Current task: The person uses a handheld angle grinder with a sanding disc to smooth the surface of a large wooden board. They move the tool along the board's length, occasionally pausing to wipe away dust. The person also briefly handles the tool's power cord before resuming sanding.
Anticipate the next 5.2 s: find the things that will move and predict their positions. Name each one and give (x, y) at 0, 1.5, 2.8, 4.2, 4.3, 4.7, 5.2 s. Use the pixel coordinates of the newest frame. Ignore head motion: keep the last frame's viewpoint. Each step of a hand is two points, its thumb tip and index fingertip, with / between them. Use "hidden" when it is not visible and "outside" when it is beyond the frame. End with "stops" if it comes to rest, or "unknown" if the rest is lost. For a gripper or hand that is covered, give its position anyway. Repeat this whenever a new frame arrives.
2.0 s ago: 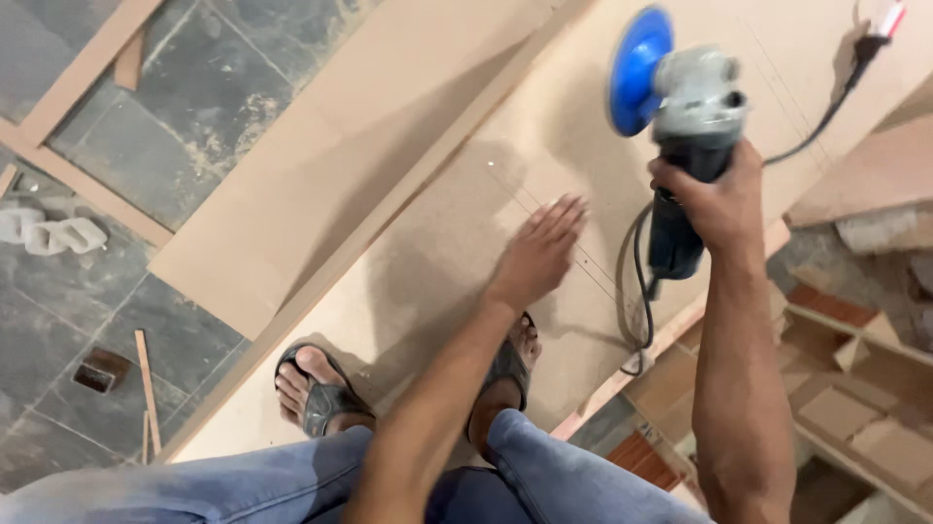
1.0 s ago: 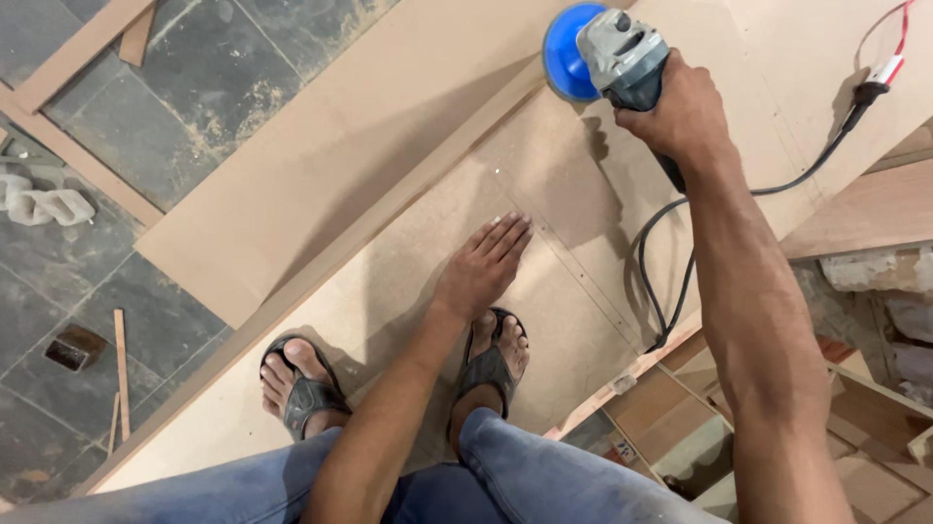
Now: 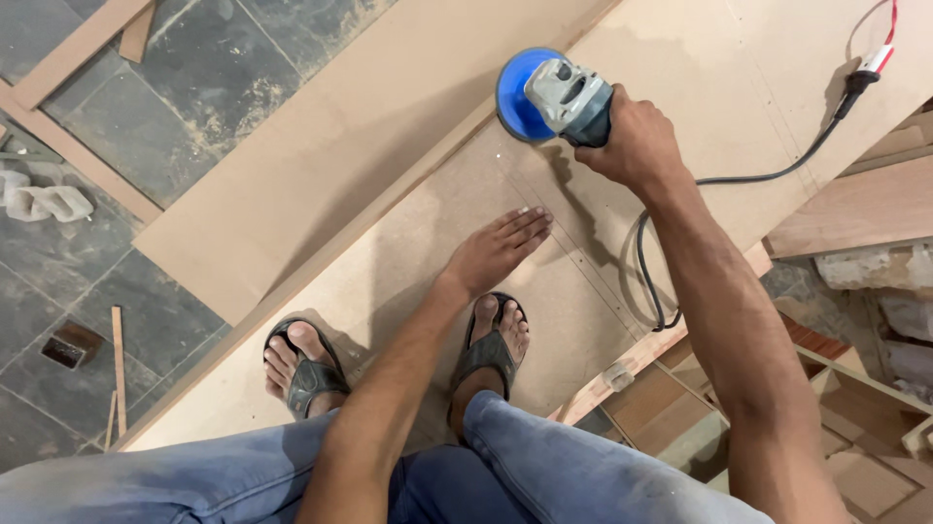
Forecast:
angle grinder with blue sanding disc: (580, 111) (566, 120) (551, 129) (528, 149) (522, 147) (520, 147) (544, 124)
left hand: (521, 251)/(548, 226) (509, 251)/(533, 222) (472, 280)/(488, 247) stops
right hand: (583, 155)/(614, 107) (570, 161)/(602, 117) (551, 171)/(587, 124) (532, 186)/(561, 139) (527, 193)/(559, 144) (534, 193)/(563, 140) (549, 166)/(585, 109)

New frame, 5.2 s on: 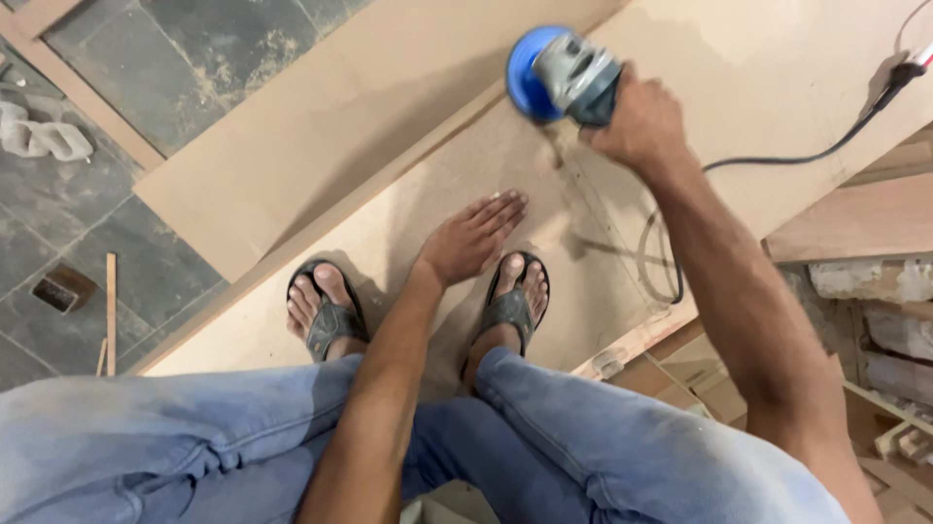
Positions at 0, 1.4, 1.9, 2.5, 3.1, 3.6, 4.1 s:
angle grinder with blue sanding disc: (588, 86) (576, 121) (569, 120) (564, 122) (520, 156) (623, 87) (666, 72)
left hand: (497, 241)/(521, 204) (392, 184)/(368, 148) (359, 175)/(333, 142) (365, 171)/(344, 132) (342, 187)/(309, 127) (468, 184)/(459, 139) (516, 177)/(508, 126)
right hand: (589, 130)/(632, 72) (578, 161)/(615, 105) (570, 164)/(606, 115) (566, 166)/(603, 111) (522, 199)/(554, 147) (615, 133)/(660, 85) (641, 107)/(688, 68)

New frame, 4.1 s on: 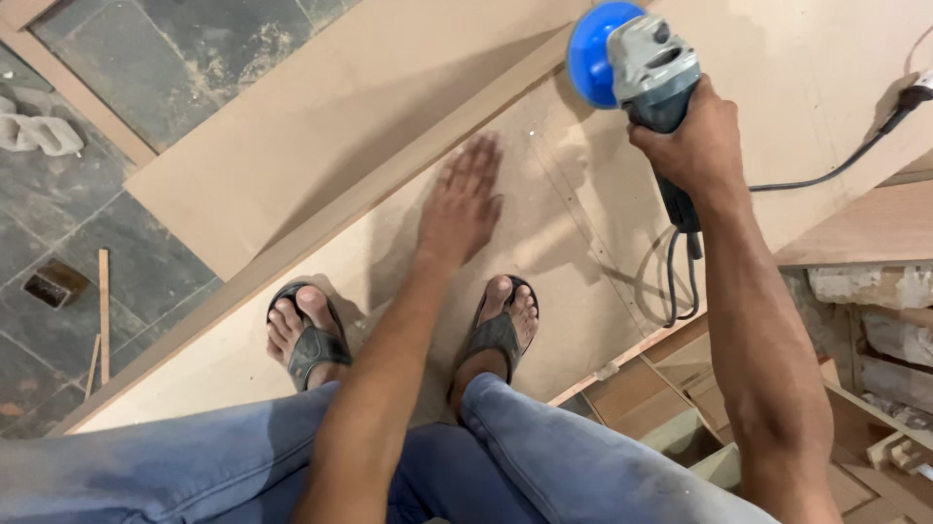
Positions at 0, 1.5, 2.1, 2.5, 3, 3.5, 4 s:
angle grinder with blue sanding disc: (659, 93) (519, 60) (546, 63) outside (779, 132) (743, 203) (709, 150)
left hand: (501, 195)/(494, 142) (625, 267)/(597, 257) (570, 262)/(558, 262) (454, 215)/(440, 189) (469, 142)/(460, 122) (463, 158)/(464, 144) (458, 156)/(447, 146)
right hand: (632, 130)/(682, 90) (516, 121)/(519, 39) (580, 84)/(537, 37) outside (751, 157)/(758, 115) (730, 215)/(727, 171) (713, 147)/(683, 149)

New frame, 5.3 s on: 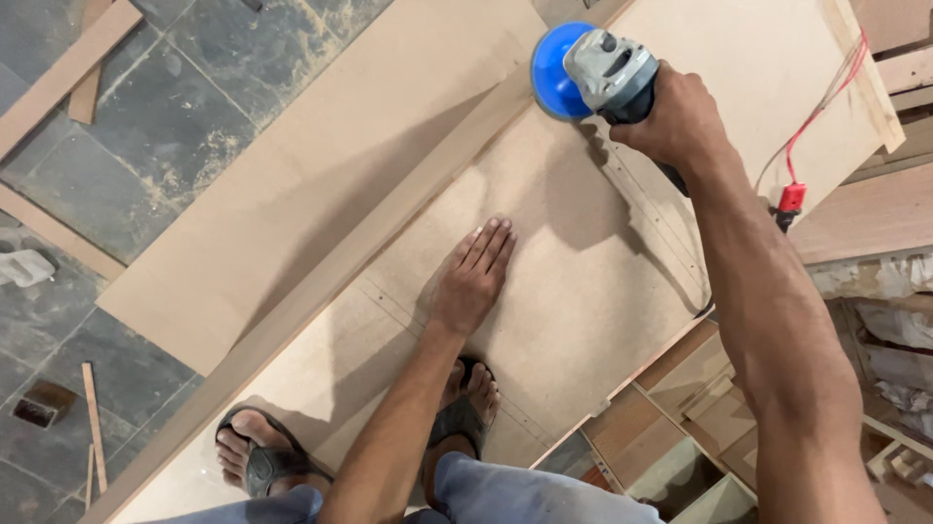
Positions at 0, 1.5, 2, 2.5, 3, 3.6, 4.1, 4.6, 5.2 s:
angle grinder with blue sanding disc: (624, 90) (579, 115) (571, 123) (567, 121) (538, 146) (544, 137) (541, 140) (518, 161) (522, 147)
left hand: (505, 262)/(513, 228) (517, 294)/(533, 270) (515, 291)/(532, 266) (518, 296)/(534, 268) (512, 291)/(530, 263) stops
right hand: (616, 133)/(649, 82) (579, 162)/(614, 110) (572, 169)/(608, 118) (565, 166)/(603, 120) (549, 188)/(579, 133) (549, 186)/(584, 136) (547, 189)/(578, 142) (532, 201)/(563, 145) (530, 193)/(562, 140)

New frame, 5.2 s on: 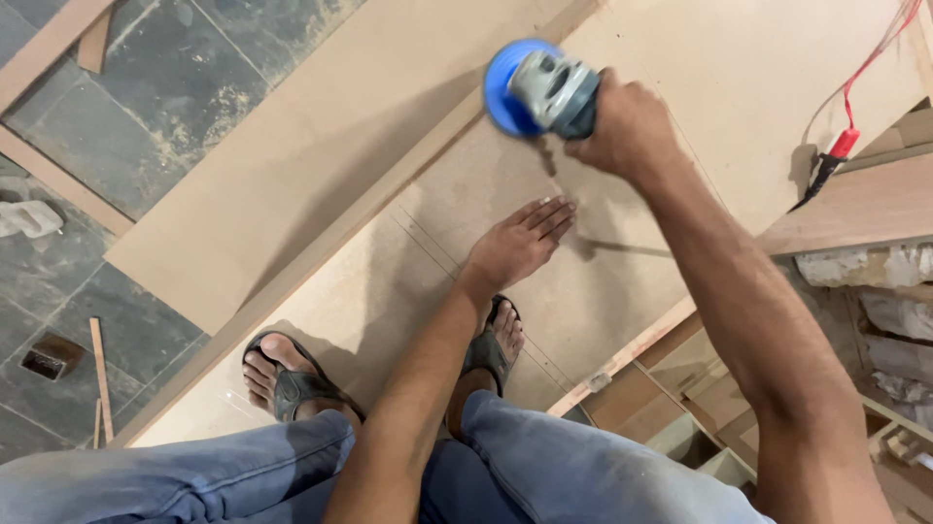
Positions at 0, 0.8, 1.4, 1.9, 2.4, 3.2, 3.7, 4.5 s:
angle grinder with blue sanding disc: (567, 100) (550, 118) (585, 105) (586, 104) (519, 155) (539, 146) (553, 126) (473, 179)
left hand: (550, 245)/(571, 217) (554, 241)/(575, 214) (555, 244)/(573, 215) (479, 245)/(498, 214) (375, 236)/(352, 195) (362, 225)/(336, 192) (357, 219)/(336, 186) (322, 205)/(297, 177)
right hand: (573, 148)/(608, 94) (560, 164)/(590, 107) (587, 152)/(630, 93) (587, 149)/(621, 98) (531, 197)/(557, 144) (544, 185)/(571, 135) (558, 167)/(593, 116) (493, 216)/(510, 165)

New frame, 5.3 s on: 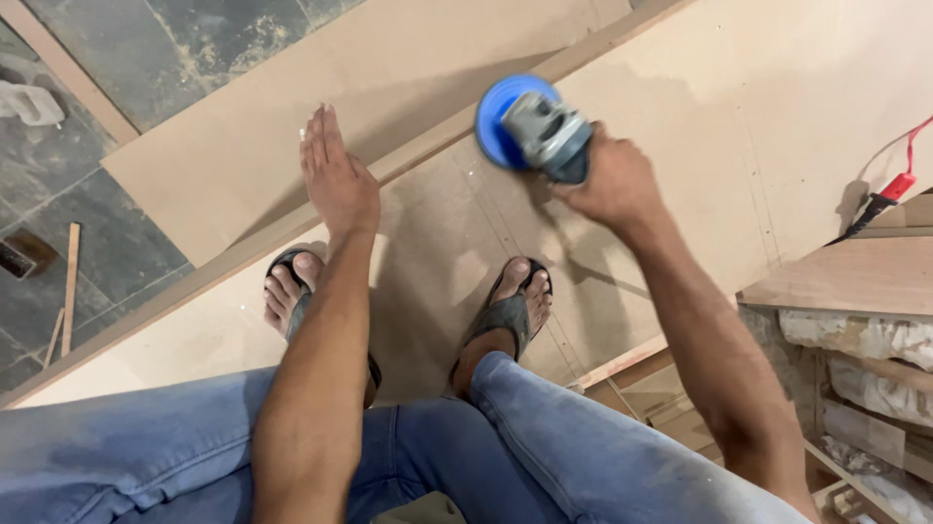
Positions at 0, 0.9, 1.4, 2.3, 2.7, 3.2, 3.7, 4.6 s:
angle grinder with blue sanding disc: (558, 146) (572, 138) (532, 151) (554, 170) (479, 211) (658, 111) (545, 177) (697, 115)
left hand: (344, 159)/(327, 109) (344, 161)/(336, 106) (341, 166)/(329, 111) (353, 196)/(314, 159) (320, 179)/(279, 147) (483, 209)/(476, 165) (364, 180)/(333, 143) (505, 210)/(502, 171)
right hand: (558, 186)/(596, 140) (571, 178)/(611, 132) (543, 194)/(574, 153) (555, 212)/(586, 164) (495, 248)/(514, 201) (635, 150)/(688, 118) (550, 215)/(581, 171) (664, 134)/(689, 121)

